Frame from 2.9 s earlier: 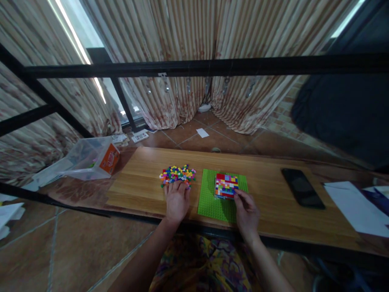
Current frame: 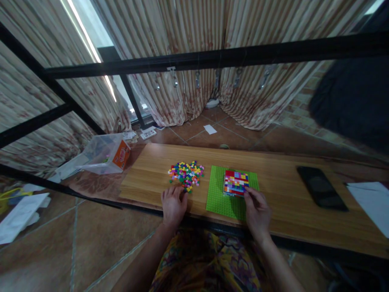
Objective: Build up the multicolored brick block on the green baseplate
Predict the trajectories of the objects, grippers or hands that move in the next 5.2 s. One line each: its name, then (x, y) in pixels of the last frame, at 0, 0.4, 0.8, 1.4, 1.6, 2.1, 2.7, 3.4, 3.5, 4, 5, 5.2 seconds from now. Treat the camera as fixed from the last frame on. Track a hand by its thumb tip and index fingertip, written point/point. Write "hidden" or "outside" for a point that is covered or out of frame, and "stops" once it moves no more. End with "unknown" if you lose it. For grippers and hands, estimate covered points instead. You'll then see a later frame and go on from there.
small purple brick: hidden (188, 192) (210, 210) (210, 203) (198, 195) (194, 190) (194, 190) (193, 190) (194, 190) (221, 185) (227, 185) (227, 184)
left hand: (186, 193)/(185, 191) (188, 195)/(190, 193) (208, 212)/(213, 212) (208, 204)/(211, 204) (197, 197)/(199, 198) (193, 192)/(194, 192) (193, 193)/(195, 193) (193, 193)/(194, 191) (194, 193)/(195, 191) (218, 189)/(224, 188) (226, 187)/(228, 188) (225, 187)/(227, 189)
right hand: (247, 194)/(245, 189) (245, 197)/(244, 189) (215, 214)/(206, 205) (226, 209)/(222, 202) (236, 204)/(232, 198) (228, 185)/(225, 183) (229, 186)/(227, 184) (229, 182)/(228, 180) (229, 182)/(228, 181) (241, 186)/(238, 183) (244, 191)/(241, 187) (233, 185)/(235, 179)

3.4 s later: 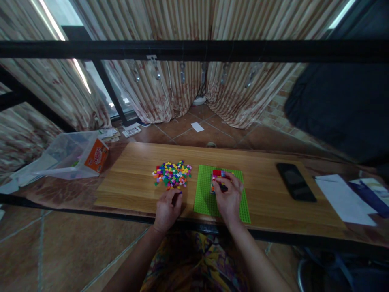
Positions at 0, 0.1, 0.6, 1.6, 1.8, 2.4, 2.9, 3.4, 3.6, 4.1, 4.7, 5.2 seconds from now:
small purple brick: (181, 192) (181, 192) (208, 186) (215, 185) (214, 185) (214, 185) hidden hidden hidden hidden hidden hidden
left hand: (180, 196)/(181, 193) (181, 196)/(182, 194) (206, 190)/(211, 189) (213, 188)/(215, 189) (213, 188)/(215, 190) (213, 188)/(214, 191) (201, 194)/(202, 193) (176, 192)/(178, 190) (180, 194)/(181, 194) (204, 213)/(202, 217) stops
right hand: (216, 182)/(216, 181) (216, 182)/(215, 181) (228, 186)/(225, 183) (231, 191)/(228, 186) (221, 185)/(222, 179) (219, 183)/(220, 176) (230, 188)/(234, 181) (235, 201)/(235, 194) (232, 205)/(231, 197) (205, 217)/(200, 211) (221, 190)/(217, 186) (218, 188)/(214, 185)

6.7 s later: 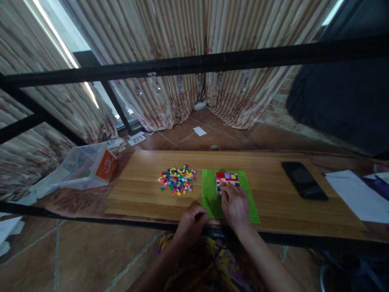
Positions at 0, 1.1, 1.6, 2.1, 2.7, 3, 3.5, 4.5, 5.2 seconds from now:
small red brick: hidden hidden hidden (177, 188) (214, 210) (226, 194) (224, 187) hidden hidden
left hand: (207, 216)/(208, 220) (159, 180)/(161, 176) (161, 178)/(165, 177) (176, 190)/(180, 189) (214, 213)/(213, 211) (213, 205)/(214, 197) (217, 202)/(223, 189) (211, 201)/(215, 186) (166, 179)/(169, 175)
right hand: (224, 190)/(219, 192) (227, 201)/(224, 196) (228, 206)/(225, 202) (222, 208)/(218, 204) (218, 213)/(212, 210) (230, 197)/(226, 195) (228, 189)/(224, 187) (229, 192)/(227, 189) (237, 200)/(234, 197)

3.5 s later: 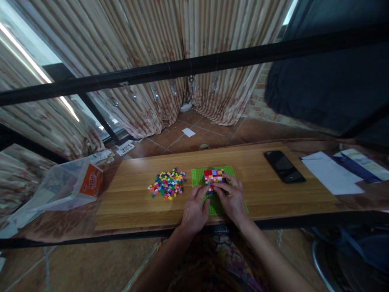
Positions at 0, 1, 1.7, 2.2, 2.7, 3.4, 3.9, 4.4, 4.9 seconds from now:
small light pink brick: hidden hidden hidden hidden (189, 194) (202, 201) (221, 190) (216, 186) (215, 186)
small magenta brick: hidden hidden hidden hidden hidden (198, 197) (193, 199) (190, 200) (191, 204)
bunch of small blue and green bricks: hidden hidden hidden hidden (183, 192) (193, 197) (187, 199) stops
left hand: (207, 200)/(211, 187) (201, 200)/(204, 185) (157, 186)/(160, 181) (157, 184)/(159, 181) (188, 195)/(184, 188) (201, 199)/(199, 195) (195, 200)/(193, 198) (192, 202)/(190, 200) (194, 203)/(192, 201)
right hand: (216, 186)/(213, 185) (218, 189)/(216, 186) (225, 195)/(223, 192) (225, 196)/(222, 193) (199, 201)/(198, 196) (202, 201)/(200, 204) (222, 191)/(220, 190) (218, 187)/(217, 186) (216, 186)/(218, 182)

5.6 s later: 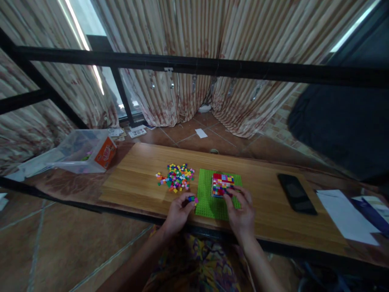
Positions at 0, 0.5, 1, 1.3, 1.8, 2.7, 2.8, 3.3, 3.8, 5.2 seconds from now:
small magenta brick: (196, 200) (196, 202) (197, 204) (198, 205) (226, 195) (228, 192) hidden hidden hidden hidden
right hand: (225, 197)/(223, 192) (198, 204)/(196, 204) (199, 205)/(195, 208) (201, 206)/(198, 208) (228, 194)/(226, 195) (230, 193)/(227, 193) (231, 192)/(229, 192) (230, 190)/(228, 192) (229, 190)/(228, 192) (217, 203)/(214, 202)

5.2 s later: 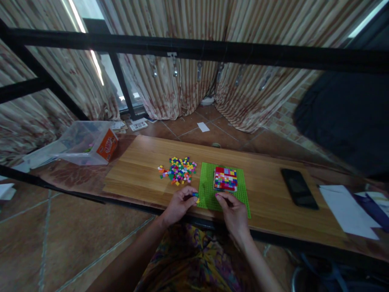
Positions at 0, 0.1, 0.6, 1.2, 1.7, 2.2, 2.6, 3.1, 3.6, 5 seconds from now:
small yellow brick: (198, 200) (198, 200) (197, 200) (198, 199) (198, 199) (198, 200) (198, 199) (199, 197) (208, 196) (234, 185)
right hand: (219, 196)/(216, 195) (230, 194)/(227, 193) (232, 186)/(229, 186) (236, 187)/(233, 185) (233, 184)/(232, 186) (231, 184)/(231, 185) (232, 188)/(231, 188) (200, 199)/(198, 198) (210, 197)/(208, 198) (234, 184)/(235, 183)

